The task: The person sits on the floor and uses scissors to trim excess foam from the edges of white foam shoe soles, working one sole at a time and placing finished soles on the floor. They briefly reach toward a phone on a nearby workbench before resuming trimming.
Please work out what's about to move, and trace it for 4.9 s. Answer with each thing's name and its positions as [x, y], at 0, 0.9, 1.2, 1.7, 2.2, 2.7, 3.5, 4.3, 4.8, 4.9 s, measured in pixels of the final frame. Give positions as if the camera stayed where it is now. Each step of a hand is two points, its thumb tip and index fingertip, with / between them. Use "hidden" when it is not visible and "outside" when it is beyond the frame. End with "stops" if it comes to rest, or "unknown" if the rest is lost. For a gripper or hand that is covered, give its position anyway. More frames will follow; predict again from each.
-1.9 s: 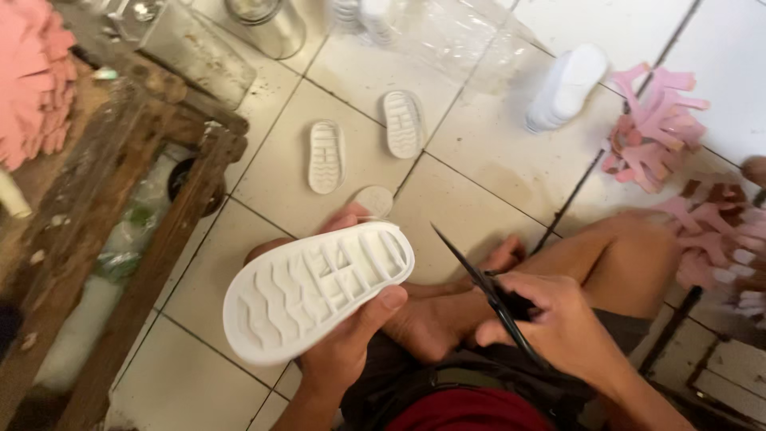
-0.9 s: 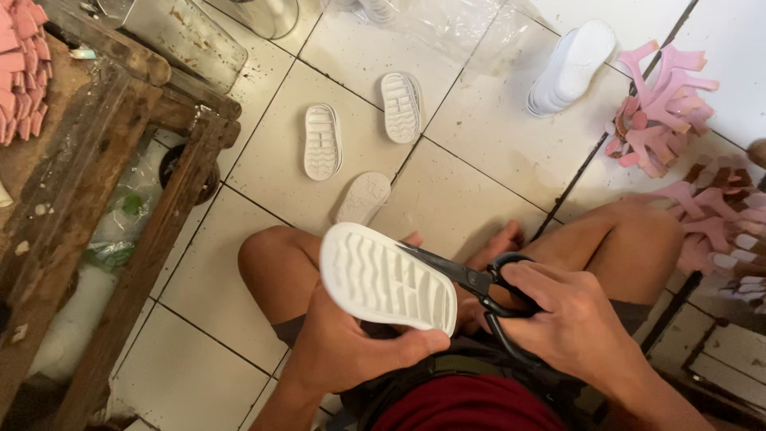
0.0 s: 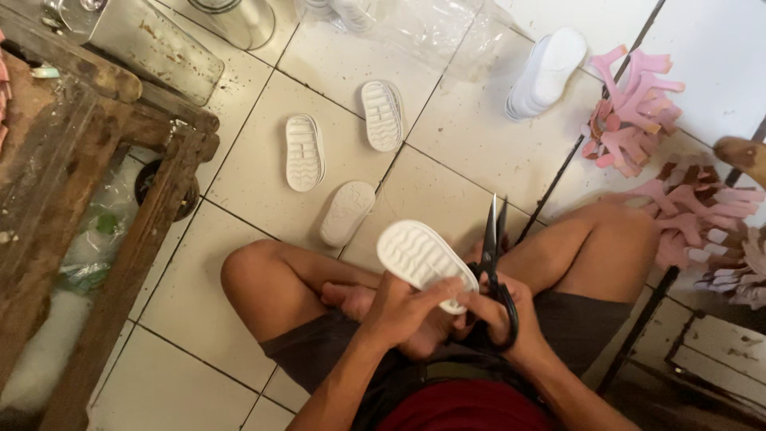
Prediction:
black scissors: [493, 266] [437, 251] [455, 224] [485, 288] [469, 284] [469, 278] [480, 290] [489, 270] [489, 282] [486, 298]
white foam shoe sole: [426, 265] [379, 119] stops
white foam shoe sole: [303, 152] [278, 128] [376, 221] [382, 334] [422, 357] [422, 382] [405, 423] [389, 374] [326, 295] [301, 308]
left hand: [446, 278]/[448, 255] [320, 135]/[285, 103] [373, 194]/[358, 168] [299, 240]/[306, 187] [348, 260]/[348, 206] [372, 287]/[378, 242] [364, 289]/[419, 292] [427, 284]/[468, 309] [339, 285]/[344, 230] [334, 293]/[335, 229]
right hand: [467, 295]/[466, 293] [407, 253]/[410, 250] [425, 236]/[423, 235] [474, 325]/[480, 283] [472, 320]/[491, 287] [476, 305]/[492, 278] [479, 318]/[510, 291] [464, 322]/[458, 305] [475, 319]/[467, 305] [475, 338]/[482, 303]

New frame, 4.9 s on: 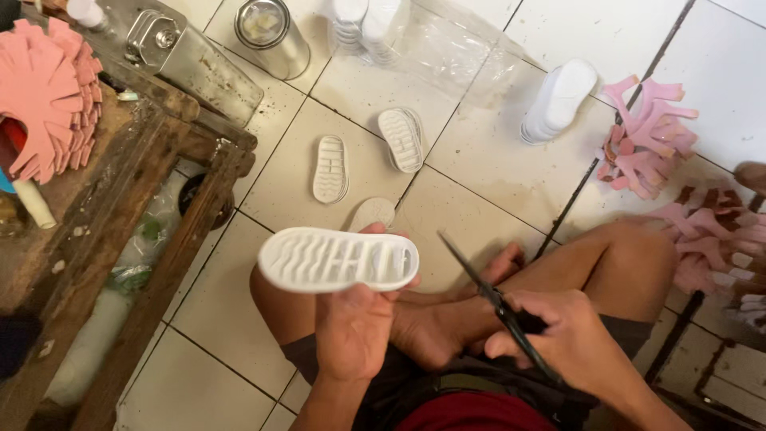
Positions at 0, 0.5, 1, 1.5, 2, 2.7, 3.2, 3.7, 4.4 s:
black scissors: [499, 305] [497, 307] [495, 314] [474, 302] [499, 270] [487, 293] [490, 294] [497, 299] [498, 302]
white foam shoe sole: [339, 260] [347, 327] [353, 289] [417, 333] [431, 294] [444, 318] [437, 351] [423, 363] [397, 366]
left hand: [357, 285]/[359, 231] [434, 327]/[426, 279] [407, 338]/[346, 245] [432, 413]/[454, 334] [397, 313]/[391, 222] [411, 320]/[404, 249] [396, 319]/[415, 264] [388, 313]/[434, 296] [391, 298]/[419, 343]
right hand: [487, 342]/[495, 311] [492, 349]/[525, 310] [491, 357]/[511, 308] [486, 335]/[497, 299] [486, 317]/[480, 317] [506, 326]/[517, 286] [486, 330]/[516, 287] [494, 333]/[521, 288] [501, 339]/[524, 295]

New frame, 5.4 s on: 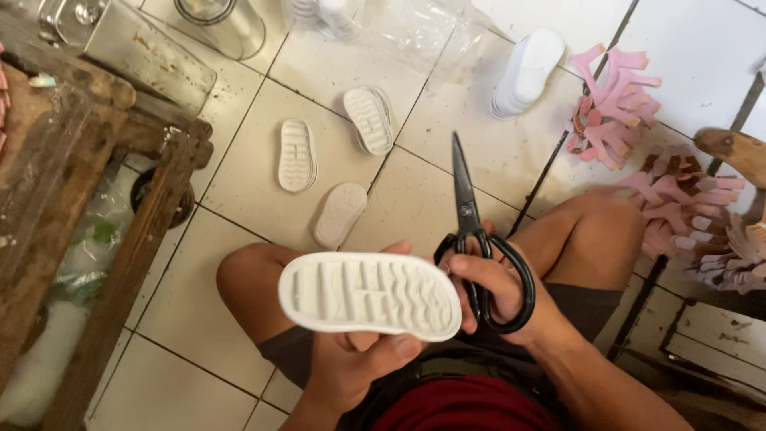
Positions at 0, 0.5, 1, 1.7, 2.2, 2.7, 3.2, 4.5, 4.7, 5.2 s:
black scissors: [474, 239] [468, 298] [465, 289] [493, 274] [487, 240] [426, 211] [448, 261] [447, 266] [446, 260] [452, 259]
white foam shoe sole: [370, 296] [319, 326] [328, 309] [364, 272] [428, 238] [366, 122] stops
white foam shoe sole: [341, 214] [341, 214] [341, 214] [341, 214] [341, 214] [333, 206] [321, 230] [374, 273] [382, 288] [360, 321]
left hand: [412, 339]/[394, 254] [392, 336]/[363, 258] [391, 341]/[376, 278] [384, 316]/[375, 245] [387, 229]/[406, 224] [359, 206]/[341, 172] [279, 222]/[279, 180] [346, 274]/[345, 215] [352, 276]/[360, 225] [350, 278]/[391, 258]
right hand: [457, 263]/[447, 278] [465, 345]/[488, 290] [461, 329]/[490, 278] [473, 297]/[486, 265] [459, 258]/[456, 260] [400, 210]/[402, 221] [449, 296]/[462, 253] [462, 292]/[467, 254] [458, 285]/[466, 257] [450, 288]/[474, 255]

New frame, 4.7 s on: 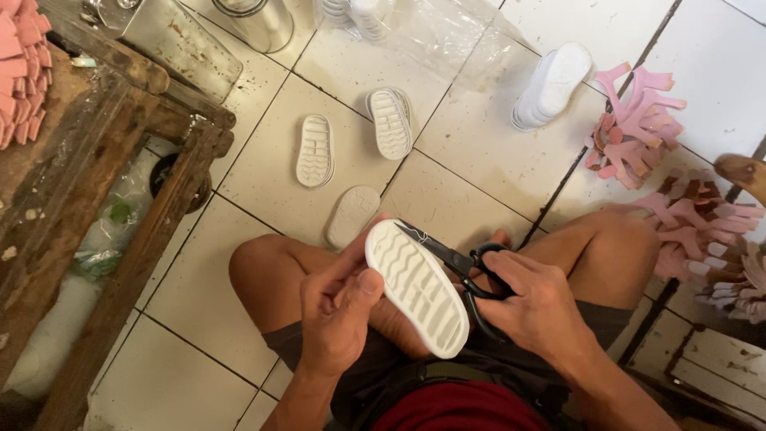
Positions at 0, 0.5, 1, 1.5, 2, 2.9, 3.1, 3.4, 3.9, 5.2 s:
black scissors: [462, 266] [470, 266] [478, 269] [486, 269] [481, 234] [481, 282] [470, 285] [496, 261] [495, 279] [482, 280]
white foam shoe sole: [416, 289] [403, 321] [385, 333] [334, 315] [410, 295] [376, 264] [391, 274] [392, 298] [404, 282] [406, 345]
left hand: [371, 274]/[381, 224] [371, 277]/[411, 260] [375, 263]/[423, 296] [370, 240]/[425, 304] [459, 342]/[432, 251] [413, 334]/[409, 262] [425, 349]/[424, 274] [437, 371]/[448, 266] [357, 281]/[349, 210] [381, 278]/[424, 299]
right hand: [472, 292]/[482, 265] [465, 295]/[492, 264] [476, 300]/[492, 258] [484, 297]/[508, 273] [465, 269]/[457, 273] [477, 323]/[508, 279] [478, 317]/[494, 275] [478, 296]/[481, 289] [485, 313]/[498, 273] [485, 303]/[508, 267]

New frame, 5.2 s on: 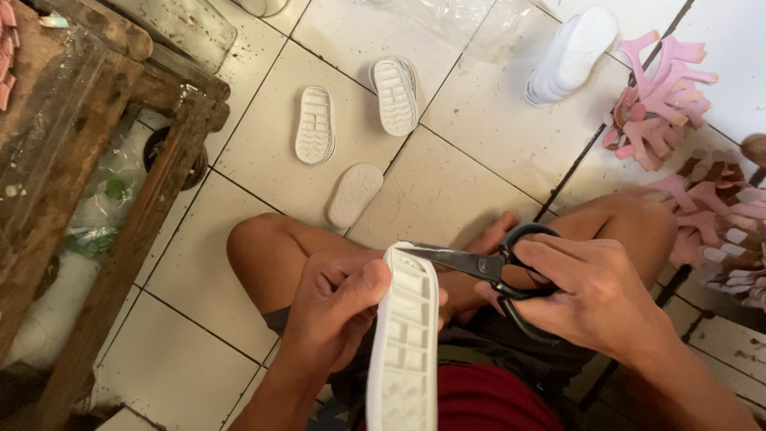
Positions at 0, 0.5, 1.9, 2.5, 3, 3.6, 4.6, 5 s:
black scissors: [488, 268] [499, 239] [473, 276] [508, 252] [443, 162] [455, 231] [447, 230] [448, 229]
white foam shoe sole: [405, 341] [397, 325] [403, 288] [428, 237] [401, 151] [397, 98] stops
left hand: [380, 267]/[426, 287] [452, 284]/[491, 274] [427, 351]/[434, 283] [413, 219]/[421, 212] [355, 160]/[360, 153] [338, 110]/[291, 71] outside outside
right hand: [491, 292]/[516, 255] [472, 280]/[468, 285] [485, 303]/[497, 265] [475, 276]/[473, 272] [412, 161]/[417, 177] [427, 225]/[427, 226] [419, 230]/[423, 233] [420, 231]/[425, 236]

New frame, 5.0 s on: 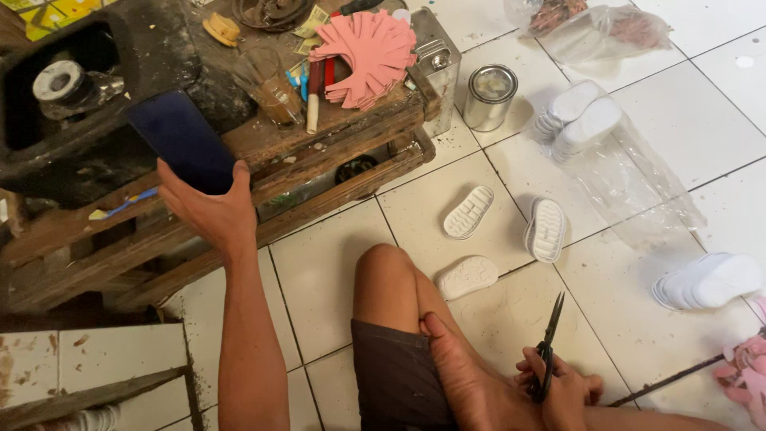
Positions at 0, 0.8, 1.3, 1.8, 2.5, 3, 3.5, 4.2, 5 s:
black scissors: [546, 350] [543, 351] [554, 364] [553, 368] [597, 356] [582, 408] [569, 385] [591, 392] [597, 398]
white foam shoe sole: [468, 211] [468, 211] [468, 211] [473, 208] [527, 335] [517, 319] [519, 357] [493, 408] [484, 415]
dark blue smartphone: [183, 144] [189, 139] [249, 187] [249, 187] [249, 187] [249, 187] [249, 187] hidden hidden
left hand: [242, 156]/[153, 150] [290, 173]/[208, 169] [508, 279]/[505, 246] [506, 208]/[500, 165] [540, 301]/[546, 263] [543, 281]/[545, 240] [551, 324]/[546, 281] [529, 322]/[543, 315] [530, 322]/[554, 359]
right hand: [521, 335]/[518, 344] [520, 337]/[517, 343] [532, 349]/[528, 351] [529, 355]/[526, 356] [579, 362]/[564, 365] [557, 430]/[589, 418] [567, 416]/[597, 393] [574, 412]/[613, 413] [584, 421]/[628, 413]

